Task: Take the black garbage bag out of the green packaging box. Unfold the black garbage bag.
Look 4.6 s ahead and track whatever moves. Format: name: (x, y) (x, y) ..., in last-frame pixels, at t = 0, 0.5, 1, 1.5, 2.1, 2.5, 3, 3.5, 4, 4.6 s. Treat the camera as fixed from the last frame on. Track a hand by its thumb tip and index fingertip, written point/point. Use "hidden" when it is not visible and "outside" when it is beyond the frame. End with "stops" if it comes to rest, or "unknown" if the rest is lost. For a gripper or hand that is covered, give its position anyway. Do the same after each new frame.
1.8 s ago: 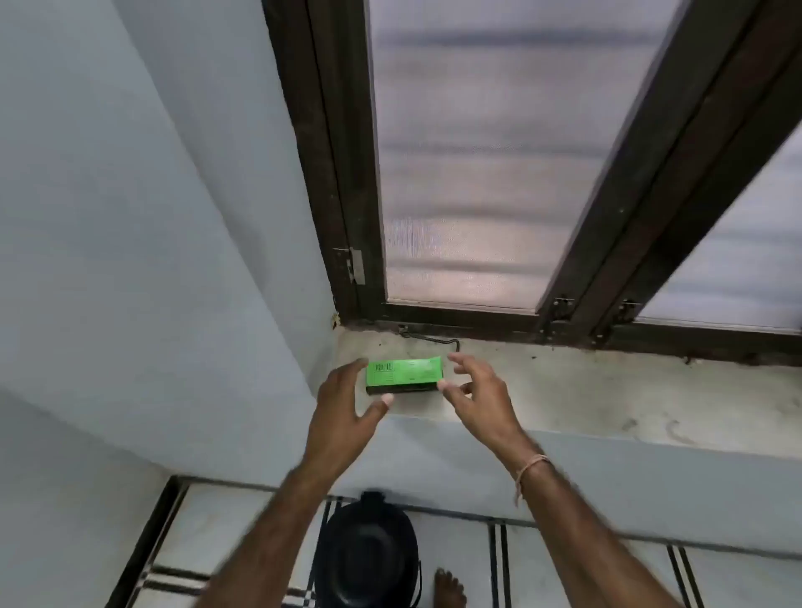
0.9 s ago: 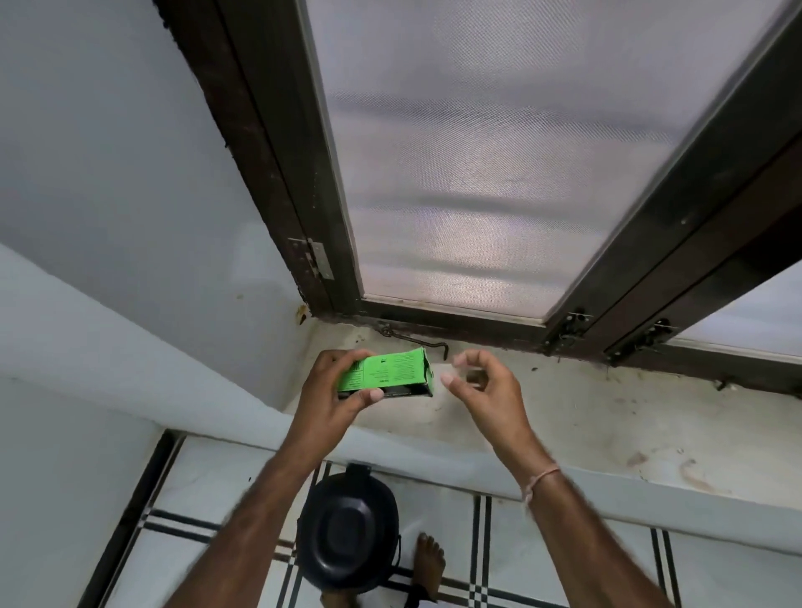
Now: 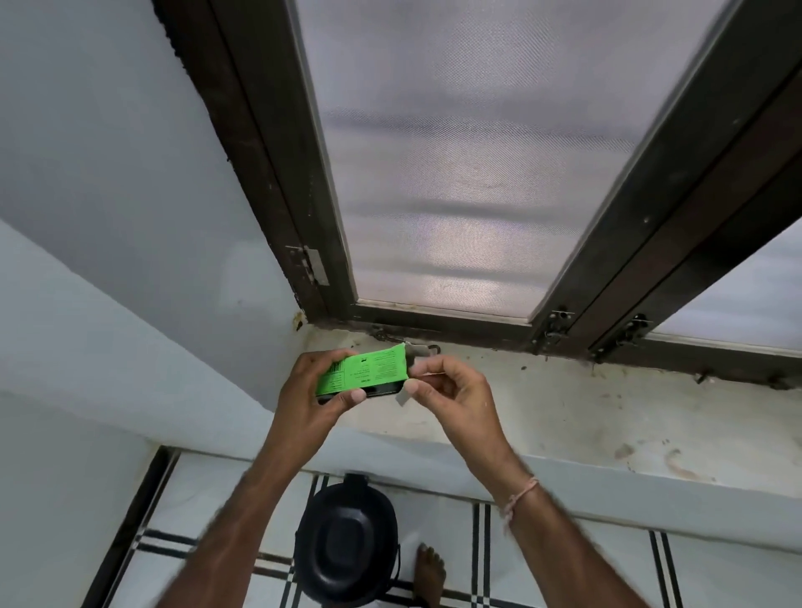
green and black cardboard box: (363, 375) (364, 385) (369, 346) (368, 362) (360, 371) (359, 371) (367, 376) (355, 386) stops
roll of black garbage bags: hidden hidden hidden hidden (426, 363) (453, 366) (421, 371) (391, 384) (376, 449) (253, 558)
left hand: (365, 391)/(355, 354) (358, 406)/(359, 367) (364, 364)/(373, 327) (365, 382)/(366, 347) (352, 391)/(353, 350) (355, 393)/(351, 359) (400, 378)/(373, 343) (374, 366)/(375, 364) (355, 414)/(381, 405) (233, 497)/(299, 478)
right hand: (409, 384)/(412, 379) (416, 382)/(407, 376) (413, 357)/(411, 357) (415, 357)/(414, 355) (408, 356)/(417, 349) (481, 358)/(479, 353) (443, 384)/(449, 369) (407, 405)/(416, 386) (390, 399)/(380, 408) (263, 491)/(276, 491)

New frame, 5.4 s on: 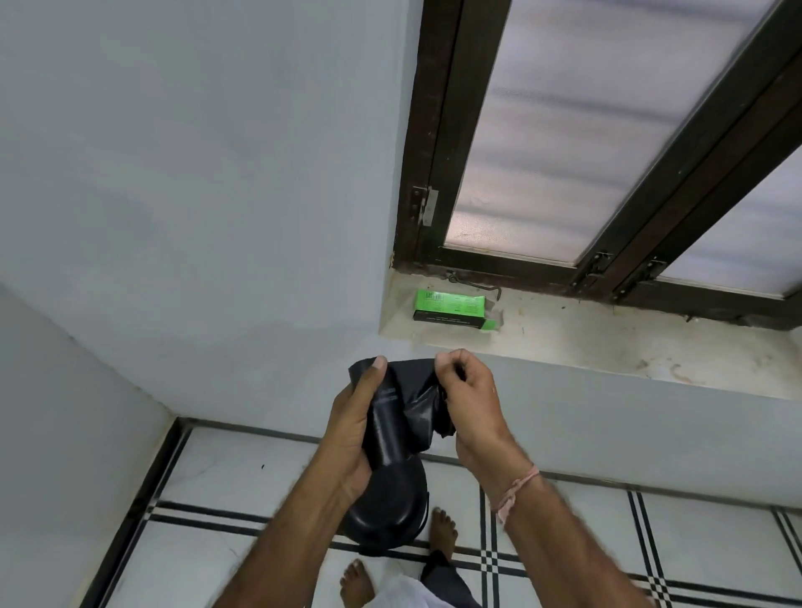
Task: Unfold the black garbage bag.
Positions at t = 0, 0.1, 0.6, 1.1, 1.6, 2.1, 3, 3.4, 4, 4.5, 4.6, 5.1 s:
roll of black garbage bags: (382, 416) (380, 418) (372, 422) (373, 425) (375, 422) (384, 418) (391, 409) (398, 404) (407, 395) (399, 397) (398, 398) (366, 398)
black garbage bag: (424, 399) (424, 400) (422, 399) (423, 402) (428, 401) (435, 406) (440, 395) (441, 391) (447, 383) (462, 388) (460, 393) (498, 403)
left hand: (391, 360)/(405, 373) (386, 361)/(401, 373) (379, 365)/(395, 375) (376, 368)/(395, 380) (381, 367)/(398, 377) (389, 364)/(406, 375) (404, 360)/(416, 365) (415, 357)/(414, 360) (422, 352)/(418, 351) (403, 355)/(401, 354) (408, 357)/(402, 356) (381, 357)/(371, 359)
right hand: (437, 353)/(432, 373) (441, 352)/(426, 364) (440, 355)/(424, 361) (441, 357)/(430, 371) (444, 360)/(438, 374) (427, 367)/(430, 382) (424, 357)/(420, 356) (423, 357)/(420, 358) (436, 349)/(434, 347) (465, 337)/(460, 341) (457, 339)/(452, 343) (484, 345)/(476, 349)

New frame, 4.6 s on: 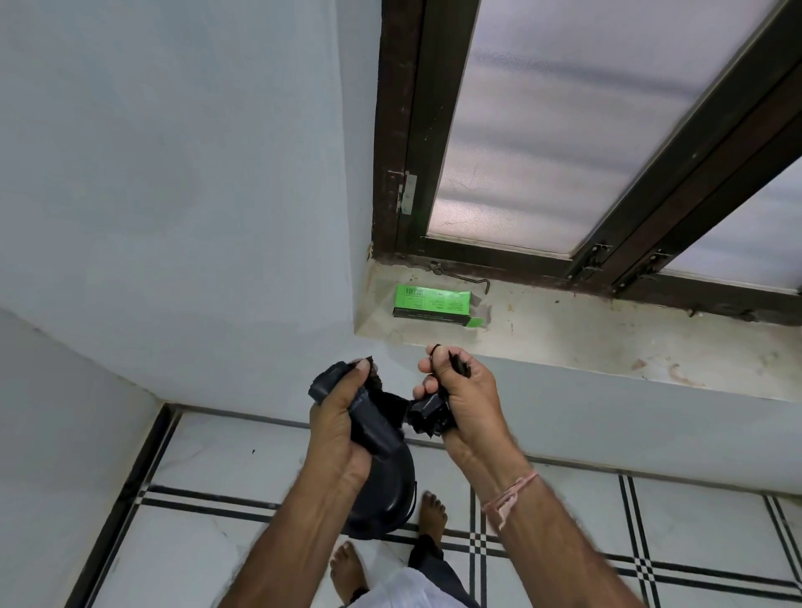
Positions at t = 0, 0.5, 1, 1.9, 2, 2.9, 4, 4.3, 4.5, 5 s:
green and black cardboard box: (432, 303) (432, 303) (432, 303) (432, 303) (432, 303) (436, 305) (443, 301) (457, 307) (447, 306) (460, 306)
roll of black garbage bags: (363, 416) (328, 415) (418, 363) (481, 326) (479, 323) (522, 295) (518, 293) (510, 298) (495, 290) hidden
black garbage bag: (432, 410) (473, 421) (488, 437) (533, 354) (526, 317) (557, 339) (563, 330) (543, 335) (533, 327) (535, 306)
left hand: (375, 370)/(369, 368) (346, 369)/(336, 371) (394, 328)/(404, 329) (474, 283)/(468, 291) (465, 280)/(461, 291) (461, 315)/(438, 281) (458, 315)/(451, 280) (473, 321)/(463, 286) (466, 317)/(446, 287) (485, 317)/(458, 293)
right hand: (431, 349)/(425, 353) (460, 355)/(452, 360) (423, 385)/(422, 347) (495, 307)/(497, 319) (494, 305)/(498, 315) (534, 291)/(527, 285) (528, 287)/(523, 278) (510, 292)/(505, 287) (511, 286)/(509, 281) (501, 301)/(504, 273)

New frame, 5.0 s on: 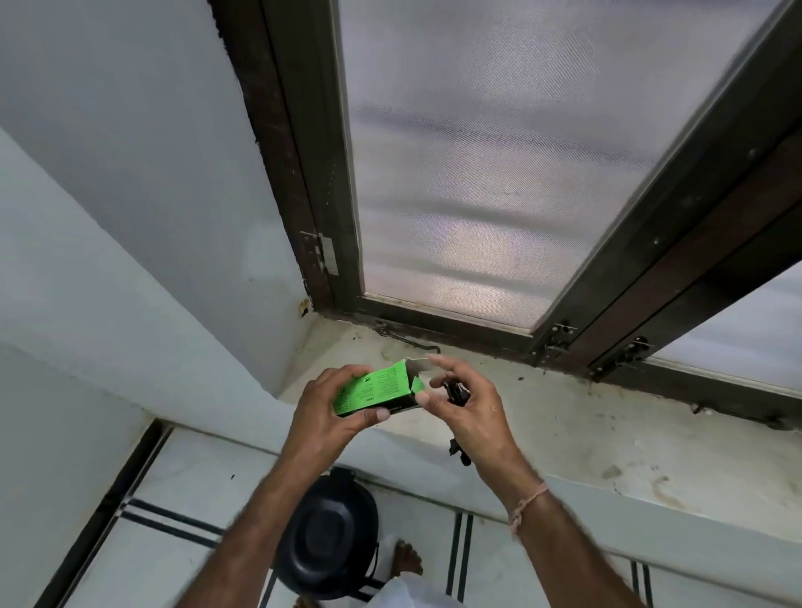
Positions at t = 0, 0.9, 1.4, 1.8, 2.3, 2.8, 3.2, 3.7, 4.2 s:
green and black cardboard box: (373, 390) (376, 400) (385, 410) (386, 402) (378, 379) (368, 381) stops
black garbage bag: (459, 401) (469, 419) (468, 429) (449, 432) (440, 424) (371, 478) (221, 545) outside outside
left hand: (390, 412)/(374, 373) (386, 426)/(378, 379) (396, 432)/(388, 384) (398, 424)/(389, 380) (382, 401)/(375, 351) (366, 421)/(389, 423) (198, 513)/(222, 509) outside outside
right hand: (417, 391)/(428, 355) (426, 404)/(424, 380) (428, 396)/(435, 406) (425, 398)/(428, 389) (422, 386)/(420, 374) (383, 399)/(351, 419) (238, 507)/(235, 523) outside outside

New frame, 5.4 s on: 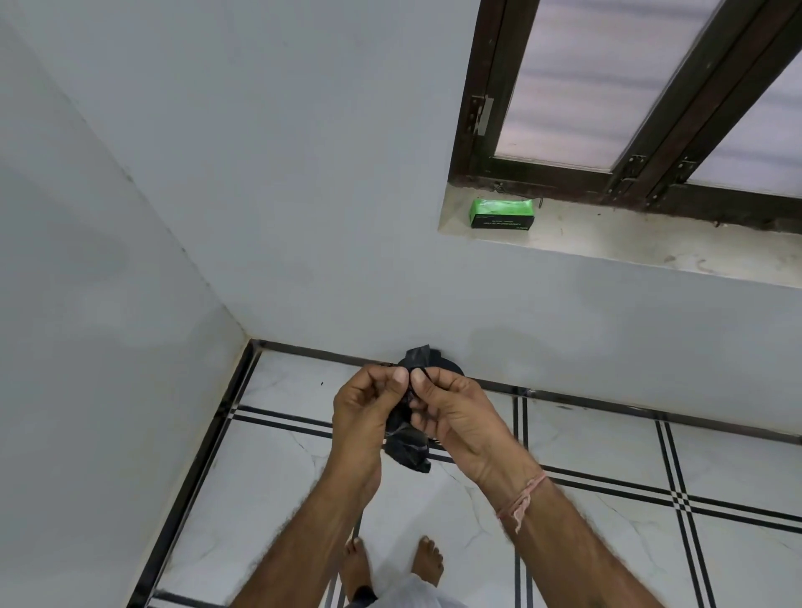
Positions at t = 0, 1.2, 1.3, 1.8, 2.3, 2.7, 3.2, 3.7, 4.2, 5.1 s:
black garbage bag: (406, 432) (438, 427) (438, 422) (458, 403) (465, 428) (453, 429) (457, 394) (446, 410) (447, 405) (427, 407)
left hand: (404, 372)/(407, 380) (424, 370)/(436, 388) (416, 371)/(429, 387) (405, 405)/(418, 421) (464, 403)/(470, 416) (447, 376)/(453, 384) (424, 375)/(435, 380) (375, 372)/(412, 386) (400, 391)/(405, 393) (348, 383)/(385, 395)
right hand: (408, 377)/(401, 380) (451, 367)/(446, 389) (453, 365)/(447, 384) (504, 354)/(490, 366) (475, 336)/(460, 366) (450, 386)/(450, 393) (480, 368)/(478, 375) (503, 364)/(491, 365) (495, 361)/(480, 345) (483, 370)/(472, 359)

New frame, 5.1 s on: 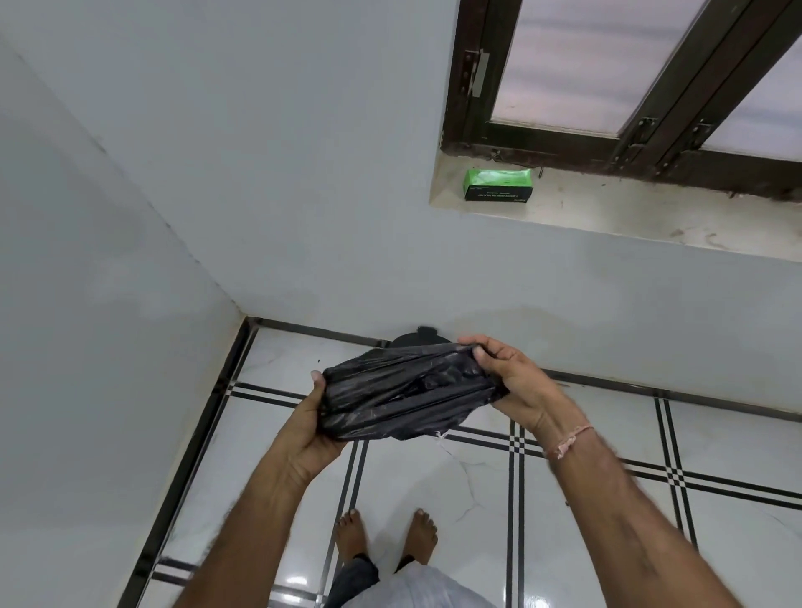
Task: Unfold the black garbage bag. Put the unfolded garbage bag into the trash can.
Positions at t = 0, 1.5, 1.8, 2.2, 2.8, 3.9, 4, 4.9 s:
black garbage bag: (409, 392) (410, 389) (415, 390) (421, 392) (412, 406) (358, 357) (357, 351) (412, 350)
left hand: (326, 367)/(365, 380) (310, 385)/(315, 374) (312, 389)/(326, 388) (321, 387)/(340, 393) (311, 379)/(320, 372) (276, 295)/(305, 303) (274, 284)/(307, 293) (354, 328)/(379, 342)
right hand: (468, 354)/(457, 343) (501, 362)/(490, 339) (502, 349)/(495, 338) (512, 340)/(505, 331) (503, 351)/(483, 361) (406, 330)/(401, 342) (410, 320)/(403, 334) (437, 346)/(456, 339)

